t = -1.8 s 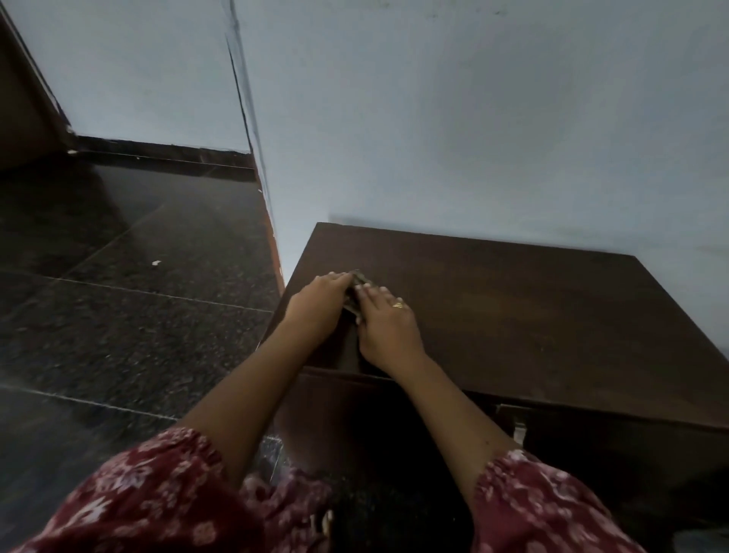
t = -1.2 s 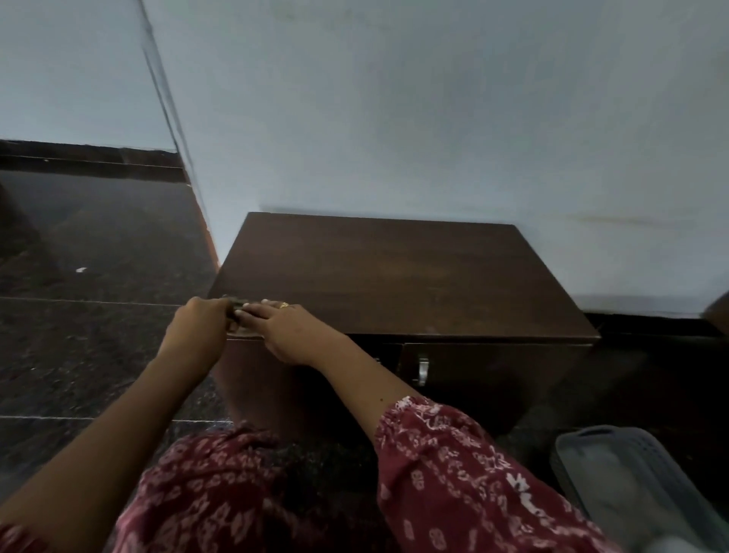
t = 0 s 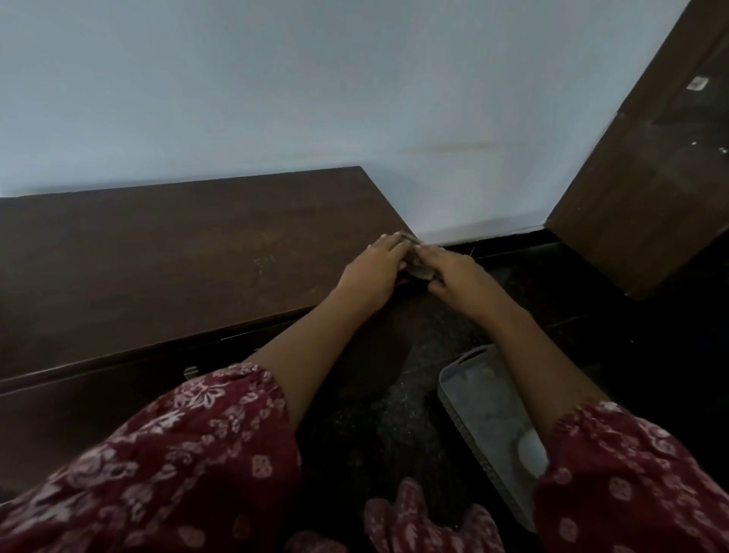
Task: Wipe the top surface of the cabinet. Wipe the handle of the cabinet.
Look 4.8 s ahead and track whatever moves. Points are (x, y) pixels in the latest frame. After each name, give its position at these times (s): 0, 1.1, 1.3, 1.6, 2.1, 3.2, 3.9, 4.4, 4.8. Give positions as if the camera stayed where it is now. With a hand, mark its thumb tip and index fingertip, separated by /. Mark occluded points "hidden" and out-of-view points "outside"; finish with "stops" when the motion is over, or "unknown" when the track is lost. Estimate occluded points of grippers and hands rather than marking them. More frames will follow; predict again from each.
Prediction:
green checkered rag: (415, 258) (284, 415) (280, 402) (270, 382) (272, 395) (275, 402) (269, 395) (270, 393) (272, 403)
left hand: (401, 266)/(408, 244) (263, 397)/(266, 392) (254, 383)/(256, 381) (246, 364)/(249, 366) (247, 367)/(249, 369) (255, 386)/(256, 388) (251, 377)/(252, 379) (253, 380)/(250, 380) (256, 385)/(255, 386)
right hand: (430, 278)/(414, 241) (278, 391)/(288, 373) (266, 374)/(273, 360) (253, 357)/(263, 358) (258, 357)/(264, 355) (266, 379)/(275, 374) (261, 370)/(269, 368) (265, 371)/(275, 369) (269, 379)/(277, 375)

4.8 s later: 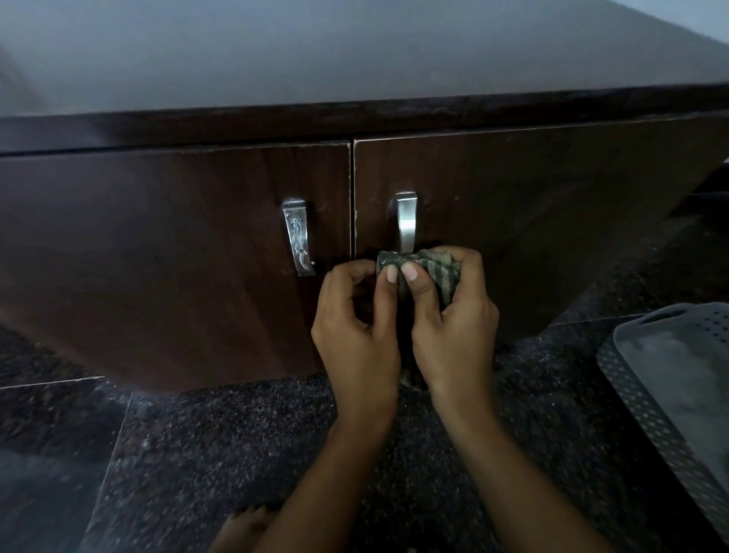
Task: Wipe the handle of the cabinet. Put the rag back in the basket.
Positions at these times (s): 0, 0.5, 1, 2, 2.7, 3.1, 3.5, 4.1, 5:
green checkered rag: (410, 299) (397, 334) (314, 263) (312, 303) (307, 311) (302, 259) (314, 311) (358, 360) (687, 386)
left hand: (387, 264)/(385, 266) (370, 298)/(366, 301) (282, 214)/(285, 228) (279, 271)/(281, 273) (283, 275)/(284, 279) (272, 228)/(273, 235) (290, 276)/(290, 282) (331, 308)/(334, 312) (690, 363)/(696, 332)
right hand: (408, 258)/(424, 254) (386, 296)/(396, 288) (296, 208)/(317, 212) (298, 261)/(316, 258) (297, 268)/(317, 260) (291, 216)/(312, 212) (305, 268)/(320, 256) (347, 324)/(356, 305) (709, 373)/(706, 359)

